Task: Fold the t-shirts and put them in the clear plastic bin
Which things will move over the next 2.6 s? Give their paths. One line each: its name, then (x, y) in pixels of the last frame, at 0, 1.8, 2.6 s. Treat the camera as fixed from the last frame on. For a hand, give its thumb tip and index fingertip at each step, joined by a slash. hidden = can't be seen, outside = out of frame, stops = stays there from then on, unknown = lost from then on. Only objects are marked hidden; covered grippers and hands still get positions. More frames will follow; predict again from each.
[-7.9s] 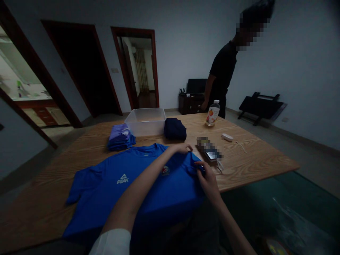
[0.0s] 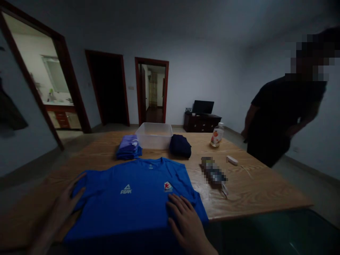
bright blue t-shirt: (139, 207) (145, 207) (153, 193)
left hand: (84, 185)/(86, 174) (131, 167)/(125, 168) (137, 138)/(136, 137)
right hand: (171, 220)/(166, 204) (182, 168)/(180, 165) (185, 141)/(186, 141)

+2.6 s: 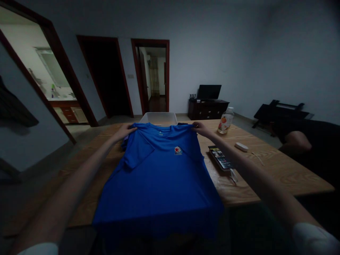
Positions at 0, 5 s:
left hand: (140, 128)/(139, 127) (109, 215)/(106, 218)
right hand: (192, 128)/(192, 128) (192, 225)/(186, 196)

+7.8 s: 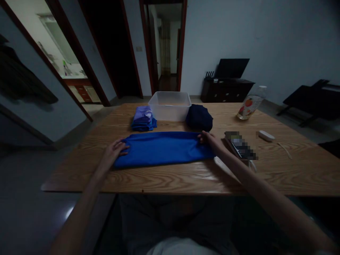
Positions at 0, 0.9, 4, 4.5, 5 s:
bright blue t-shirt: (164, 149) (165, 150) (149, 163) (149, 162) (165, 161)
left hand: (126, 145)/(124, 139) (130, 161)/(124, 151) unknown

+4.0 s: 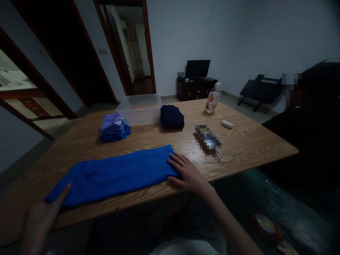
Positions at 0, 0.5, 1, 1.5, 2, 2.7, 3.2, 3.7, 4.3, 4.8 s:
bright blue t-shirt: (120, 174) (120, 173) (137, 168) (151, 165) (152, 164) (150, 166) (155, 162) (167, 158) (169, 162) (163, 158)
right hand: (169, 178)/(167, 159) (171, 175)/(167, 164) (178, 167)/(172, 160) (180, 163)/(177, 154) (159, 172)/(160, 158) (152, 164)/(154, 151) (164, 176)/(168, 158) (187, 169)/(187, 154) (172, 149)/(166, 145) (181, 167)/(170, 153)

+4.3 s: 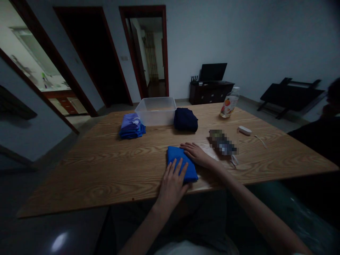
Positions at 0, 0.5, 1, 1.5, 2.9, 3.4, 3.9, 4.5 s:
bright blue t-shirt: (181, 163) (177, 158) (171, 163) (171, 169) (170, 166) (163, 165) (163, 161) (154, 134)
left hand: (187, 183)/(187, 162) (173, 166)/(174, 155) (158, 151)/(160, 150) (164, 158)/(159, 152) (164, 160)/(164, 151) (159, 164)/(157, 151) (163, 183)/(164, 160) (151, 144)/(153, 134)
right hand: (184, 151)/(179, 147) (194, 170)/(184, 154) (178, 153)/(177, 149) (180, 163)/(181, 161) (172, 174)/(175, 157) (179, 163)/(168, 156) (169, 186)/(166, 162) (158, 145)/(157, 133)

